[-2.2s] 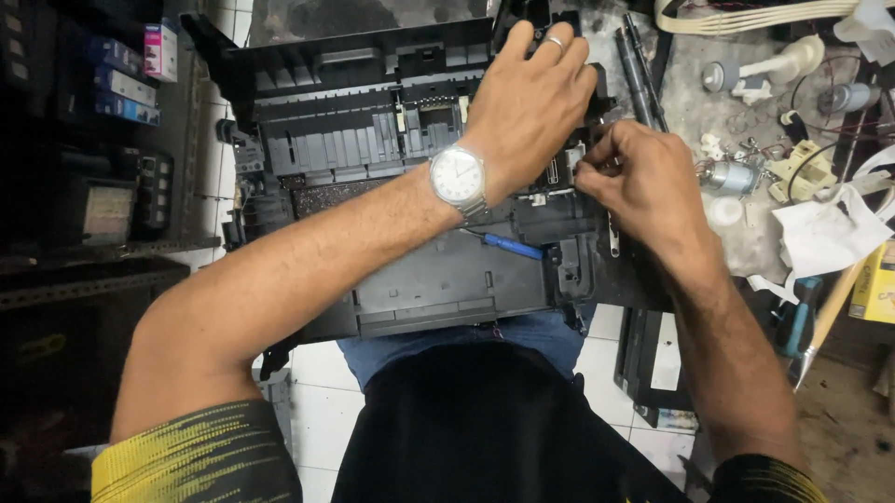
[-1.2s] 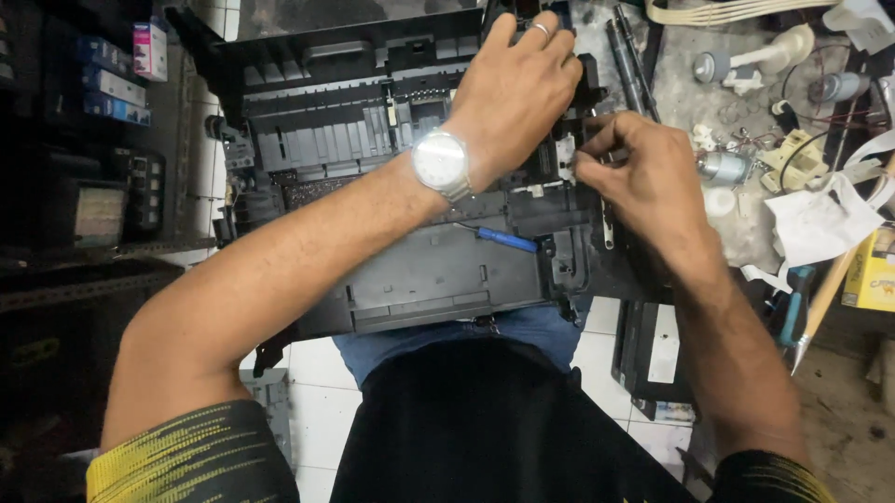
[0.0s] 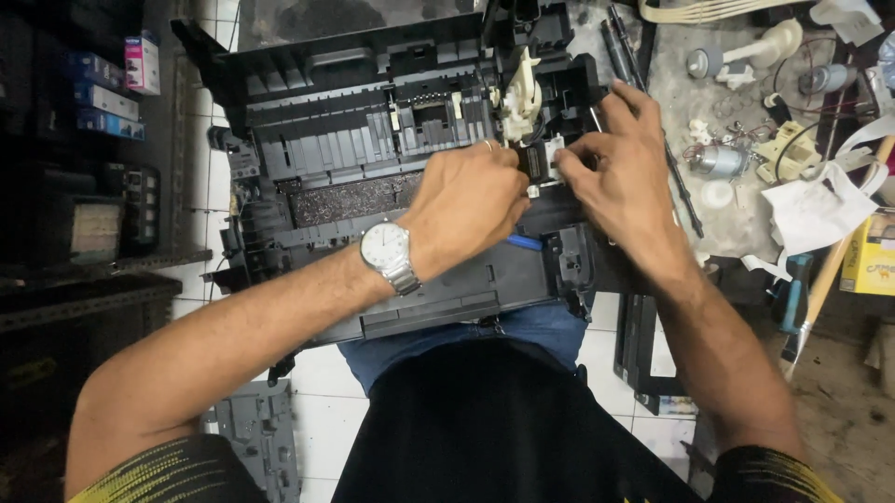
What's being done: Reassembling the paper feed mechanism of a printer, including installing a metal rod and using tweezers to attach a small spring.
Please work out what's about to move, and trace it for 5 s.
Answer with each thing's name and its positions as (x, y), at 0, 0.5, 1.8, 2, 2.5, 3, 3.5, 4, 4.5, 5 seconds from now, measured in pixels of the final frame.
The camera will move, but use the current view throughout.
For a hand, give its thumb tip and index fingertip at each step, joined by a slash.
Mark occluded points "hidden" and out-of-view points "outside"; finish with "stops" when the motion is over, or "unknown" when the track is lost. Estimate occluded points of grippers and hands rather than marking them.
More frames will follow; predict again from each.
left hand: (513, 198)/(501, 201) (520, 199)/(501, 208) (572, 154)/(564, 159) (579, 151)/(563, 153) (586, 165)/(565, 165) (584, 160)/(571, 154) (495, 151)/(482, 155) (503, 178)/(498, 185) (507, 196)/(493, 206) (520, 176)/(505, 160)
right hand: (562, 159)/(572, 160) (565, 155)/(575, 168) (676, 199)/(695, 226) (649, 239)/(658, 243) (591, 217)/(596, 197) (582, 222)/(589, 213) (550, 142)/(576, 140) (563, 146)/(574, 149) (564, 136)/(565, 151) (555, 149)/(577, 161)

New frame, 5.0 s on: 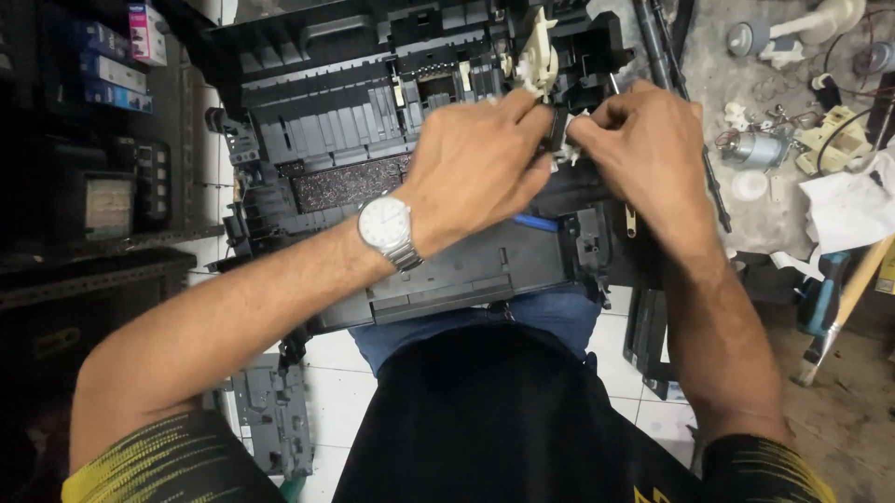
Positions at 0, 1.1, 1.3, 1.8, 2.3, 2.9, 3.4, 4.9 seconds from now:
small white and black plastic printer mechanism: (565, 130) (580, 132) (582, 132) (579, 128) (579, 120) (588, 112) (565, 138) (561, 109)
left hand: (540, 154)/(524, 137) (578, 159)/(554, 153) (575, 160)/(552, 153) (564, 159)/(548, 159) (564, 148)/(545, 150) (579, 134)/(559, 134) (579, 83)/(563, 81) (555, 143)/(554, 97)
right hand: (579, 123)/(602, 136) (566, 159)/(574, 144) (570, 161)/(570, 143) (563, 158)/(568, 146) (567, 154)/(569, 145) (608, 154)/(610, 130) (580, 172)/(591, 142) (580, 104)/(577, 114)

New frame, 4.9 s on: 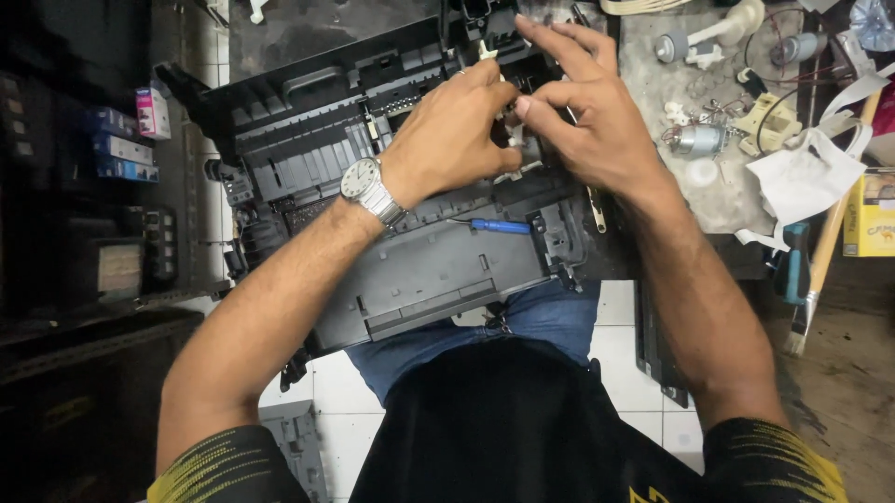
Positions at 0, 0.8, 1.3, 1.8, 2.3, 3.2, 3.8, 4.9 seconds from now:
small white and black plastic printer mechanism: (509, 123) (501, 129) (496, 133) (499, 133) (491, 135) stops
white tissue: (804, 177) (804, 177) (789, 191) (809, 99) (532, 163) (565, 141) (591, 175) (517, 158)
left hand: (511, 153)/(504, 115) (482, 161)/(502, 104) (472, 165)/(498, 108) (481, 160)/(504, 106) (476, 167)/(490, 106) stops
right hand: (521, 114)/(521, 124) (627, 176)/(640, 164) (811, 192)/(840, 162) (723, 127)/(750, 113) (533, 182)/(519, 149) (575, 133)/(577, 102) (630, 171)/(614, 164) (504, 161)/(515, 147)

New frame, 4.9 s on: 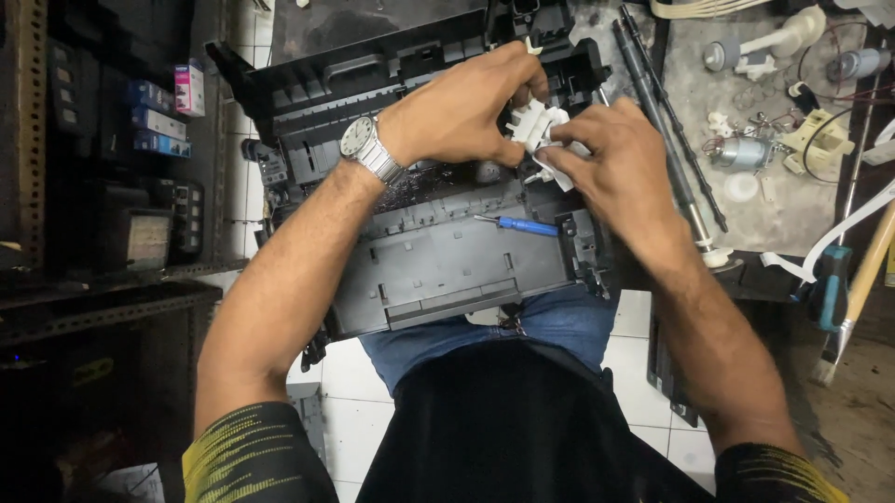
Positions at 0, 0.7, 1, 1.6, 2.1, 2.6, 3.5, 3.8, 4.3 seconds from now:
small white and black plastic printer mechanism: (530, 124) (531, 126) (529, 130) (534, 140) (531, 142) (531, 104) (611, 107) hidden hidden
white tissue: (557, 151) (559, 155) (560, 156) (561, 165) (566, 167) (597, 134) (630, 193) stops
left hand: (513, 157)/(533, 95) (520, 153)/(535, 103) (515, 148)/(523, 119) (515, 142)/(520, 131) (508, 127)/(517, 121) (504, 114)/(515, 83) (591, 120)/(608, 80) (689, 63)/(691, 56) (701, 69)/(703, 63)
right hand: (543, 153)/(555, 140) (542, 156)/(557, 144) (545, 157)/(564, 152) (552, 157)/(571, 148) (552, 164)/(564, 147) (603, 136)/(620, 115) (718, 213)/(735, 185) (704, 236)/(717, 211) (709, 207)/(732, 185)

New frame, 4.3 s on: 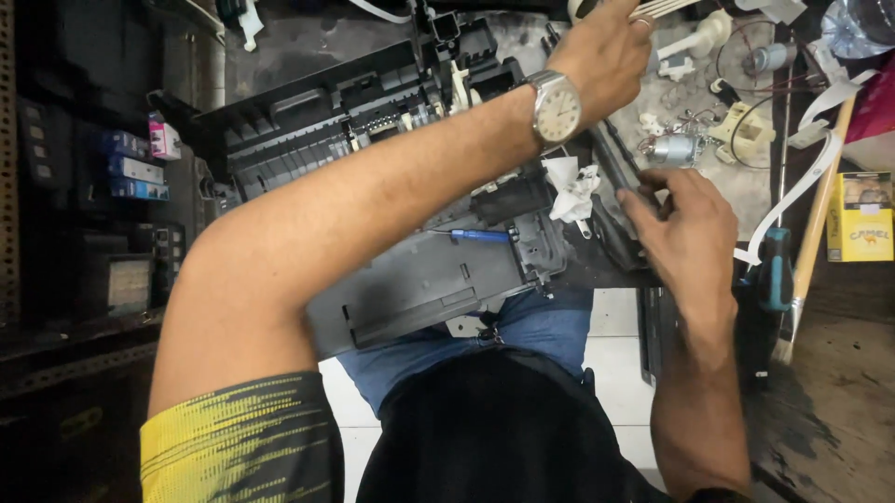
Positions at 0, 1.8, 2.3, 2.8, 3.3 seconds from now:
black plastic printer chassis: (380, 207) (380, 207) (362, 231) (361, 235) (361, 241)
left hand: (609, 70)/(611, 64) (151, 365)/(133, 369) (139, 372)/(167, 369) (172, 341)/(196, 343) (146, 312)/(207, 327)
right hand: (629, 200)/(647, 177) (567, 266)/(560, 223) (490, 247)/(490, 245) (456, 257)/(460, 256) (447, 270)/(452, 265)

